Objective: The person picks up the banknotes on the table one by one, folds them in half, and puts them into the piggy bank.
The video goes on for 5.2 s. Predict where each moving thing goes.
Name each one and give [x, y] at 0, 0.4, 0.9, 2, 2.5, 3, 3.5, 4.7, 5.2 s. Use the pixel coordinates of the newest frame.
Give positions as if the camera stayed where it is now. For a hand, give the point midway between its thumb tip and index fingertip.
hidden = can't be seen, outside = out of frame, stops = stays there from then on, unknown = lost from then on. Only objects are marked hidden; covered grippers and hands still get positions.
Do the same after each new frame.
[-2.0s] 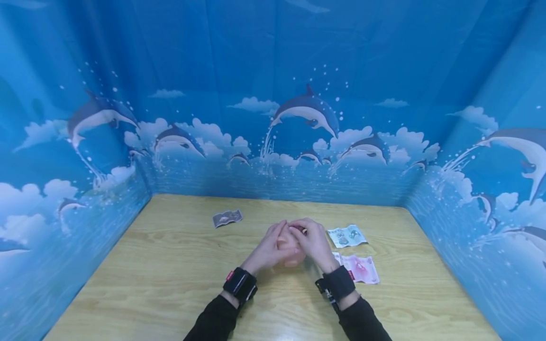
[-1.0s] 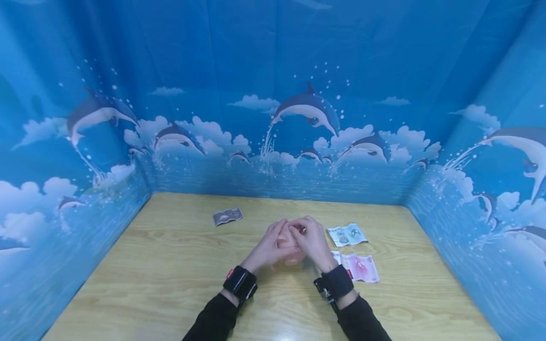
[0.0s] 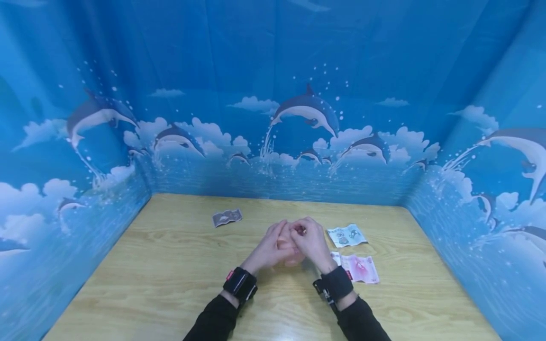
small brown banknote: [227, 218] [227, 218] [227, 218] [227, 218] [227, 218] [227, 218] [233, 217] [233, 228] [232, 228]
left hand: [290, 235] [289, 234] [285, 237] [241, 227] [229, 227] [230, 229] [231, 223] [229, 228] [232, 231]
right hand: [290, 230] [292, 226] [288, 229] [252, 236] [249, 240] [248, 242] [247, 243] [241, 258] [241, 258]

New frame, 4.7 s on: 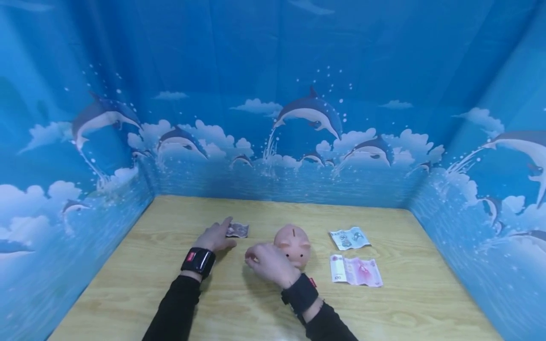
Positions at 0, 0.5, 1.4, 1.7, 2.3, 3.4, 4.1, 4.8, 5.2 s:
small brown banknote: [236, 230] [235, 230] [227, 242] [224, 241] [229, 235] [244, 232] [252, 232] stops
left hand: [231, 230] [235, 233] [229, 243] [225, 240] [230, 229] [249, 234] stops
right hand: [244, 260] [244, 260] [243, 260] [244, 259] [246, 243] [250, 230] stops

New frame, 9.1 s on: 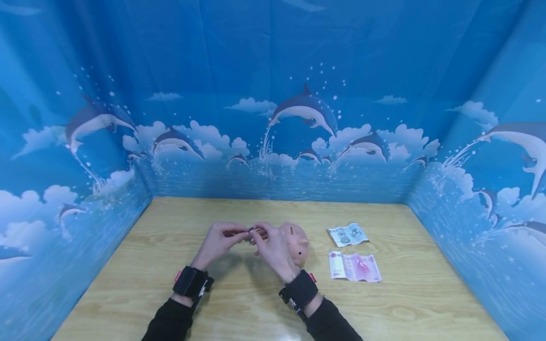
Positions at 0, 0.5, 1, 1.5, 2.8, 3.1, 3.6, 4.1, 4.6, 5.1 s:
small brown banknote: [253, 230] [256, 228] [256, 228] [257, 228] [258, 226] [259, 225] [257, 225] [259, 227] [282, 228] [299, 223]
left hand: [248, 232] [251, 235] [253, 236] [252, 235] [252, 233] [254, 234] [255, 234] [259, 235] [264, 239] [267, 229]
right hand: [249, 230] [251, 228] [252, 228] [252, 229] [251, 229] [252, 229] [251, 228] [254, 231] [276, 232] [292, 228]

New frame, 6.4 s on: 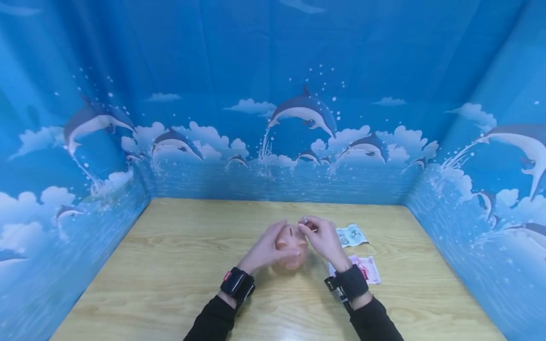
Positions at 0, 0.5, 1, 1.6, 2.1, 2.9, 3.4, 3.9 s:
small brown banknote: [305, 223] [298, 224] [294, 226] [293, 229] [290, 229] hidden hidden hidden
right hand: [298, 225] [291, 227] [289, 230] stops

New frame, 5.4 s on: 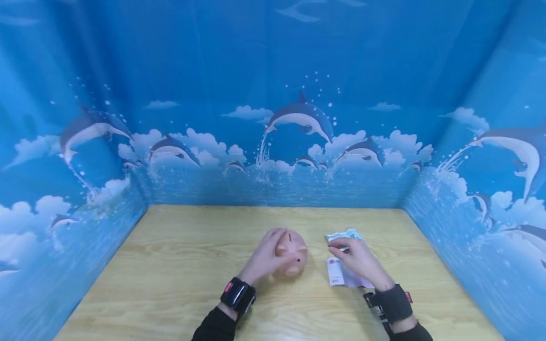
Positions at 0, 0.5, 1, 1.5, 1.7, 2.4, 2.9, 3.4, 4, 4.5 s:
pink 100-yuan banknote: [350, 276] [350, 276] [350, 276] [353, 273] [352, 273] [349, 277] [349, 273] [346, 266] [342, 245] [340, 241]
left hand: [290, 242] [288, 246] [298, 251] [315, 259] [324, 263] [337, 274] [337, 274] [339, 274] [335, 250] [325, 240]
right hand: [327, 249] [344, 254] [354, 261] [354, 268] [352, 271] [353, 275] [356, 277] [349, 271] [341, 245] [334, 240]

